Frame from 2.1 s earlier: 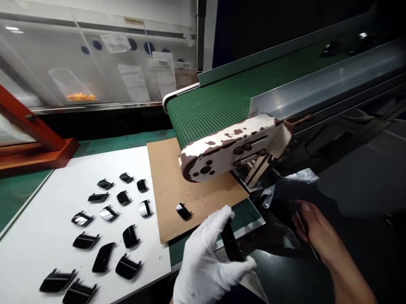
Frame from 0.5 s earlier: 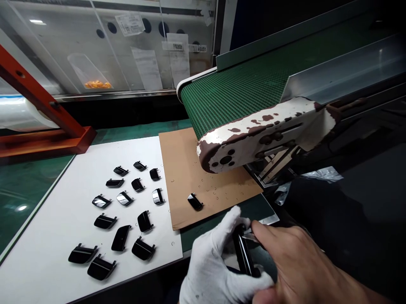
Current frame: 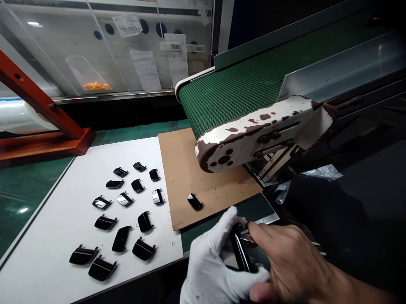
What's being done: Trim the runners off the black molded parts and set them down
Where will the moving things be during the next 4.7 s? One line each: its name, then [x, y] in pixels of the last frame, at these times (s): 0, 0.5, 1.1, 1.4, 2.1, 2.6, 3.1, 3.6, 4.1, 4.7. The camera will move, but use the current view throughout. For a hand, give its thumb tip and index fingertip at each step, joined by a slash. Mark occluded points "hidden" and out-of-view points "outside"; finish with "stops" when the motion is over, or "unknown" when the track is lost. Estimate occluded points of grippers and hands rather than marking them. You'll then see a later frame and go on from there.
glossy black molded part: [241, 249] [242, 250] [239, 247] [240, 250] [244, 251] [246, 253] [243, 248] [236, 240] [243, 243] [255, 228]
cream-handled utility knife: [249, 237] [249, 239] [247, 232] [247, 237] [252, 238] [254, 243] [265, 244] [314, 263] [303, 271] [278, 275]
left hand: [266, 276]/[237, 211] [263, 273]/[236, 210] [265, 275]/[235, 207] [268, 281]/[240, 212] [276, 281]/[248, 217] [276, 280]/[251, 219] [279, 284]/[243, 211] [262, 265]/[233, 203] [270, 286]/[241, 206] [259, 276]/[245, 228]
right hand: outside/[252, 250] [255, 296]/[253, 252] [251, 300]/[254, 252] outside/[254, 255] outside/[259, 258] outside/[259, 255] [292, 272]/[264, 255] [273, 247]/[272, 243] [261, 256]/[256, 255] [274, 232]/[269, 236]

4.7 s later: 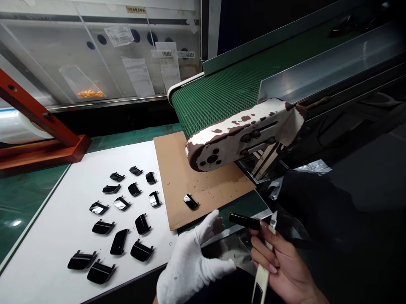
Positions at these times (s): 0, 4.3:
glossy black molded part: [245, 221] [72, 240]
glossy black molded part: [191, 202] [209, 220]
cream-handled utility knife: [265, 262] [245, 230]
left hand: [246, 263]/[234, 221] [233, 249]/[199, 192]
right hand: [261, 224]/[258, 227] [224, 226]/[225, 231]

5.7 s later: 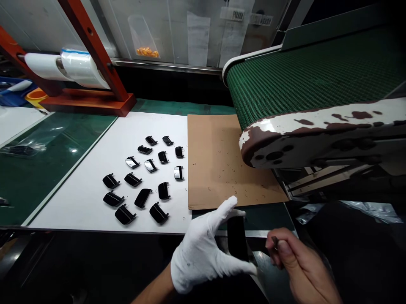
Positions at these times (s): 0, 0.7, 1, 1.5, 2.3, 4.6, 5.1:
glossy black molded part: [237, 238] [247, 251] [245, 250] [242, 245] [236, 239] hidden hidden
cream-handled utility knife: [276, 244] [262, 241] [260, 241] [256, 237] hidden hidden hidden
left hand: [257, 283]/[235, 196] [272, 299]/[249, 207] [270, 294]/[246, 204] [268, 282]/[239, 207] [260, 268]/[235, 210] unknown
right hand: [281, 249]/[264, 250] outside/[252, 250] outside/[242, 240] [259, 300]/[238, 233] [248, 277]/[239, 254] unknown

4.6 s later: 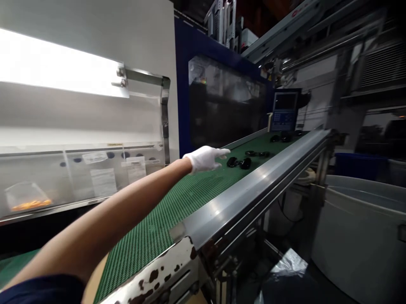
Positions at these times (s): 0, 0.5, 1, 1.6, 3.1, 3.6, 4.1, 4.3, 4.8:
glossy black molded part: [232, 162] [240, 152] [218, 243] outside hidden hidden hidden hidden outside
glossy black molded part: [246, 163] [234, 247] outside outside hidden hidden outside hidden hidden
black plastic runner: [239, 163] [222, 243] outside outside hidden hidden hidden hidden hidden
left hand: [223, 166]/[228, 153] [240, 155]/[240, 148] unknown

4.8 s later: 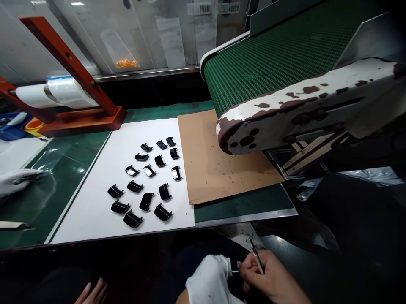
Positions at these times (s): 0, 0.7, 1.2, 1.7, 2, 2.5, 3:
cream-handled utility knife: [257, 257] [286, 231] [271, 226] [276, 221] [285, 222] [279, 227] [277, 230]
glossy black molded part: [215, 217] [204, 188] stops
glossy black molded part: [256, 238] [249, 226] [238, 232] [245, 237] [238, 231] [238, 228] [235, 235]
black plastic runner: [256, 240] [268, 228] [256, 226] [264, 228] [257, 224] [250, 222] [251, 229]
left hand: [249, 295]/[245, 284] [212, 194]/[211, 177] [252, 274]/[234, 200] [267, 270]/[239, 196] [258, 255]/[233, 192] [246, 238]/[246, 197] [248, 252]/[249, 207]
right hand: [240, 270]/[248, 281] [265, 226]/[258, 232] [251, 225]/[251, 234] [255, 226]/[249, 233] [270, 216]/[254, 217] [253, 220]/[249, 225] [253, 224]/[256, 243]

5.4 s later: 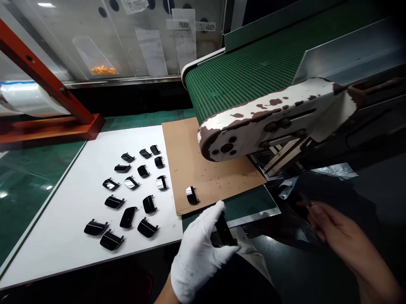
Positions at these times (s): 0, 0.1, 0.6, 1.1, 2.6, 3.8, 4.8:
cream-handled utility knife: [309, 207] [281, 218] [247, 234] [239, 231] [236, 241] [263, 251] [270, 271]
glossy black molded part: [224, 230] [224, 232] [227, 245] [231, 246] [224, 245] [230, 235] [223, 249]
left hand: [239, 246]/[223, 203] [243, 250]/[223, 200] [251, 278]/[229, 209] [250, 280]/[230, 207] [244, 271]/[226, 212] [246, 256]/[213, 202] [249, 282]/[221, 205]
right hand: [311, 206]/[298, 204] [284, 219]/[274, 223] [235, 263]/[243, 235] [231, 280]/[242, 244] [231, 273]/[244, 256] [249, 244]/[244, 244] [241, 289]/[237, 253]

